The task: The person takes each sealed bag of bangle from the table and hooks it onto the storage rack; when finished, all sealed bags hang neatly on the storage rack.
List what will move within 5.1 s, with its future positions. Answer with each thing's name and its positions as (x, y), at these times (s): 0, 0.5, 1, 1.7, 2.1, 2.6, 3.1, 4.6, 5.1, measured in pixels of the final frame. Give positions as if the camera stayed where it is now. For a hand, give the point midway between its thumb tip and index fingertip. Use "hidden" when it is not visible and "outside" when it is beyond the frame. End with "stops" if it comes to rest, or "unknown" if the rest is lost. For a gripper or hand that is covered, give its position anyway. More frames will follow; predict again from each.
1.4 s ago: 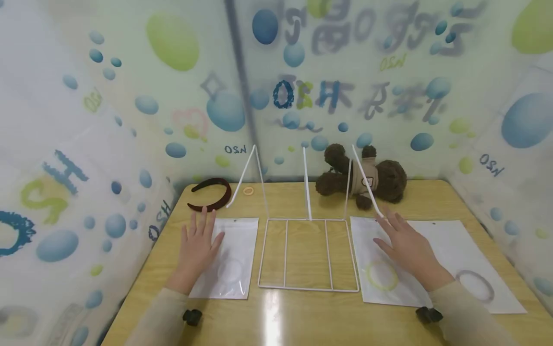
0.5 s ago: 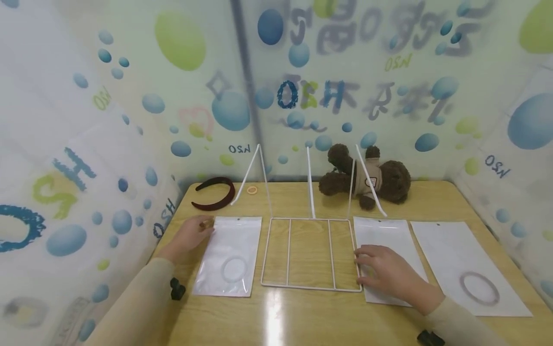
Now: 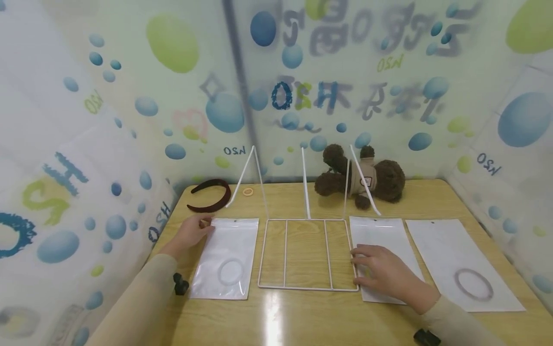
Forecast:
sealed bag with pale white bangle: (226, 258) (225, 257) (225, 257) (223, 249) (224, 239) (220, 233) (220, 233) (244, 201) (249, 192)
left hand: (210, 220) (208, 221) (203, 219) (191, 207) (189, 205) (185, 200) (183, 194) (206, 167) (209, 166)

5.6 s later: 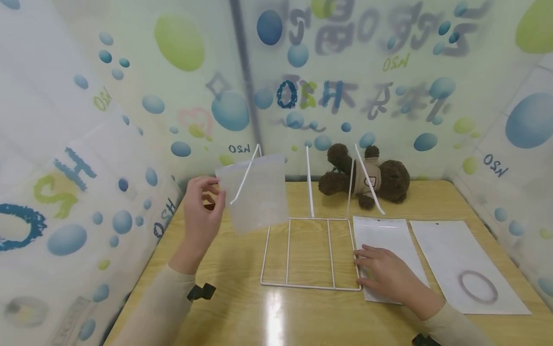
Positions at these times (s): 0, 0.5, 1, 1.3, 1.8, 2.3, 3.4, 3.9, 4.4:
left hand: (213, 186) (238, 242) (257, 267) (259, 271) stops
right hand: (351, 272) (352, 271) (352, 271) (352, 270) (357, 264) (384, 234) (393, 222) (394, 219) (398, 222)

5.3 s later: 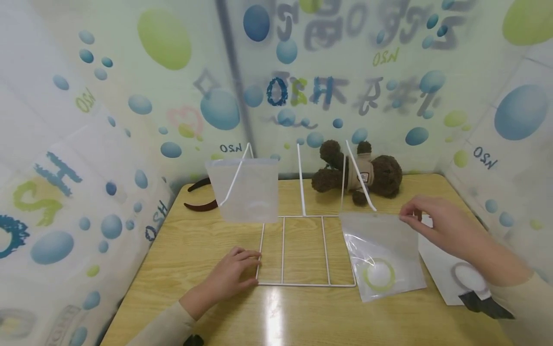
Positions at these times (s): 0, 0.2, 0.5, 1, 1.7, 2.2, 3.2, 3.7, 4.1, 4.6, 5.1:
sealed bag with yellow-green bangle: (383, 255) (381, 256) (376, 259) (359, 249) (327, 243) (323, 236) (315, 213) (310, 201) stops
right hand: (398, 221) (397, 223) (394, 228) (374, 227) (337, 213) (332, 205) (324, 177) (323, 172) (352, 167) (406, 185) (422, 207)

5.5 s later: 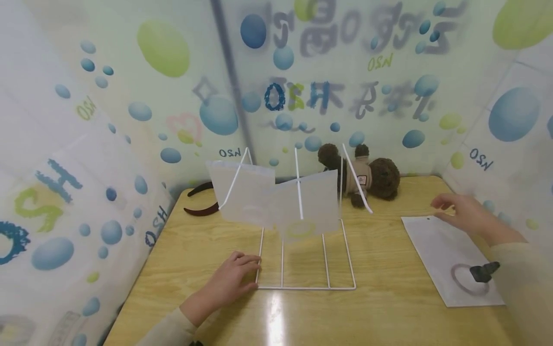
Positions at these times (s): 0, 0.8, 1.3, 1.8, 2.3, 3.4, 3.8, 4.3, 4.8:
sealed bag with purple-brown bangle: (452, 259) (452, 259) (454, 259) (456, 261) (454, 262) (443, 259) (429, 256) (407, 254) (389, 248)
right hand: (429, 211) (439, 218) (443, 218) (446, 218) (447, 218) (450, 216) (438, 215) (422, 215) (414, 217)

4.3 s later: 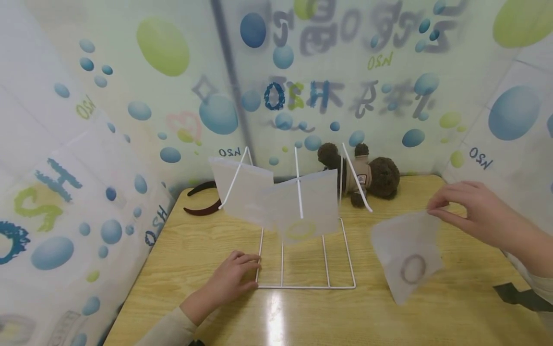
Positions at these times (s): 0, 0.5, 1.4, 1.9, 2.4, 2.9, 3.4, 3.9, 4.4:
sealed bag with purple-brown bangle: (407, 253) (389, 247) (382, 243) (376, 240) (374, 231) (362, 214) (355, 206) (350, 199) (349, 204)
right hand: (422, 214) (414, 216) (404, 217) (398, 211) (391, 202) (382, 186) (376, 176) (378, 172) (401, 178)

